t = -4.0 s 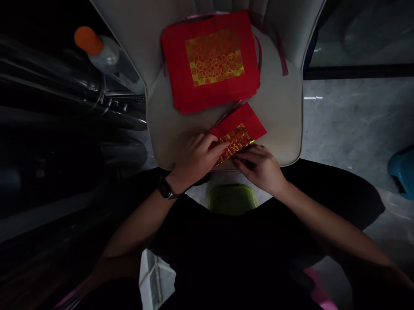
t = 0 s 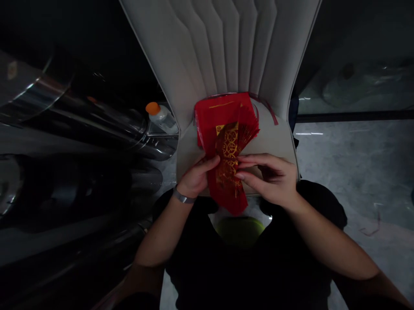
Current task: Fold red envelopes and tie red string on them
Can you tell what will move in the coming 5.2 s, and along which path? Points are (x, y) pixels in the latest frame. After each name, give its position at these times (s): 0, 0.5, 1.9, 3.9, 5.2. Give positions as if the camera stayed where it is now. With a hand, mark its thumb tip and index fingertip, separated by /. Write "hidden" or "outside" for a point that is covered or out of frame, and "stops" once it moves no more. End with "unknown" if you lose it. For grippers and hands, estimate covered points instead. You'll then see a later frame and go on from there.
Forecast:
folded red and gold envelope bundle tied with string: (228, 160) (229, 160) (234, 164) (234, 163) (237, 170)
left hand: (221, 156)/(224, 149) (222, 159)/(225, 148) (226, 162)/(231, 164) (238, 164)/(241, 158) (240, 173)/(242, 160)
right hand: (234, 178)/(237, 160) (235, 177)/(235, 166) (233, 186)/(243, 156) (239, 171)/(236, 168) (244, 181)/(246, 183)

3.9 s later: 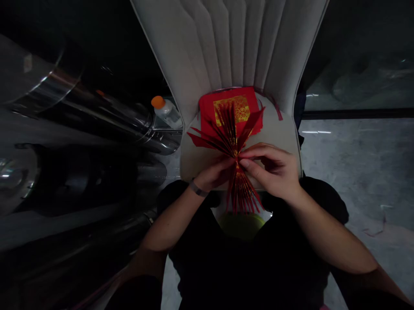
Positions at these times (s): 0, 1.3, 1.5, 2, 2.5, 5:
folded red and gold envelope bundle tied with string: (236, 156) (239, 163) (236, 164) (235, 157) (228, 152) (231, 153)
left hand: (240, 158)/(243, 153) (241, 167)/(244, 155) (241, 166)/(244, 155) (234, 157)/(234, 147) (227, 148)/(226, 141) (231, 150)/(226, 148)
right hand: (240, 164)/(237, 160) (245, 174)/(246, 175) (243, 173)/(244, 175) (240, 168)/(242, 163) (238, 163)/(242, 156) (233, 171)/(236, 157)

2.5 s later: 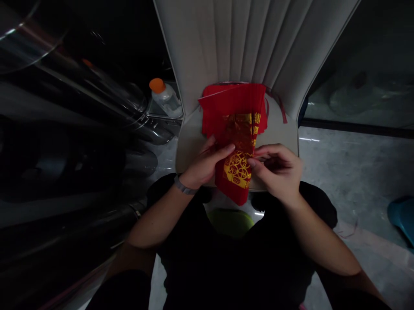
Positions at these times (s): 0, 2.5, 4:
folded red and gold envelope bundle tied with string: (237, 149) (238, 151) (236, 171)
left hand: (236, 145)/(233, 137) (239, 147)/(231, 145) (234, 167)/(236, 173)
right hand: (246, 162)/(252, 155) (242, 170)/(247, 155) (240, 179)/(236, 174)

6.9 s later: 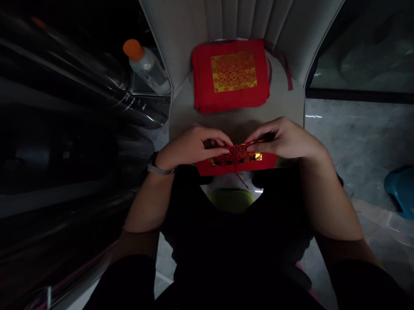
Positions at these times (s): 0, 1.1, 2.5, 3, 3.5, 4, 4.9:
folded red and gold envelope bundle tied with string: (237, 158) (236, 158) (232, 114) (237, 129) (235, 117) (238, 127) (238, 142)
left hand: (229, 152)/(232, 147) (228, 153)/(234, 146) (220, 116)/(215, 112) (232, 124)/(233, 125) (232, 129)/(226, 108) (234, 123)/(234, 121) (233, 143)/(240, 131)
right hand: (246, 151)/(242, 146) (245, 151)/(242, 146) (250, 110)/(250, 99) (242, 125)/(250, 98) (242, 122)/(267, 72) (243, 132)/(253, 87) (244, 140)/(241, 129)

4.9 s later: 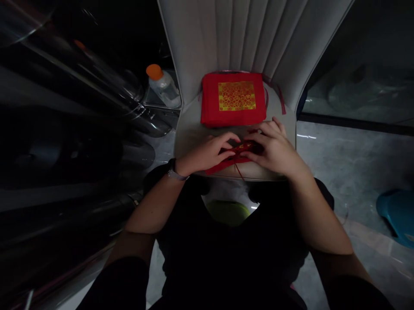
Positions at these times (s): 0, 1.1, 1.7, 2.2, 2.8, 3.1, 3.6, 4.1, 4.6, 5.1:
left hand: (234, 154)/(241, 144) (224, 142)/(227, 137) (226, 139)/(230, 136) (226, 139)/(229, 136) (226, 139)/(230, 137) (223, 139)/(227, 134) (229, 147)/(238, 138) (226, 145)/(227, 133) (221, 144)/(222, 136) (223, 163)/(227, 159)
right hand: (244, 152)/(241, 142) (243, 149)/(243, 145) (238, 144)/(241, 138) (239, 144)/(241, 138) (235, 143)/(238, 141) (249, 146)/(248, 141) (251, 146)/(249, 141) (253, 146)/(250, 141) (243, 142)/(246, 149) (237, 143)/(233, 145)

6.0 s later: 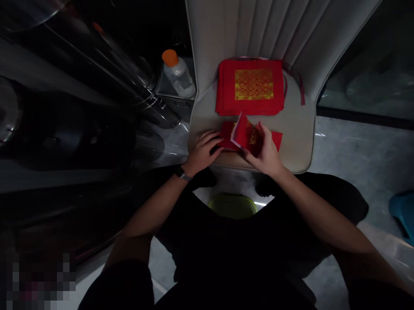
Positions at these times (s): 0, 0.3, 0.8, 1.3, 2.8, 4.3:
left hand: (224, 149)/(225, 139) (225, 148)/(227, 140) (223, 148)/(226, 134) (224, 145)/(223, 138) (223, 139)/(230, 125) (238, 147)/(241, 124)
right hand: (243, 152)/(259, 121) (243, 155)/(245, 132) (238, 154)/(232, 145) (236, 151)/(232, 140) (239, 151)/(240, 136) (246, 165)/(241, 150)

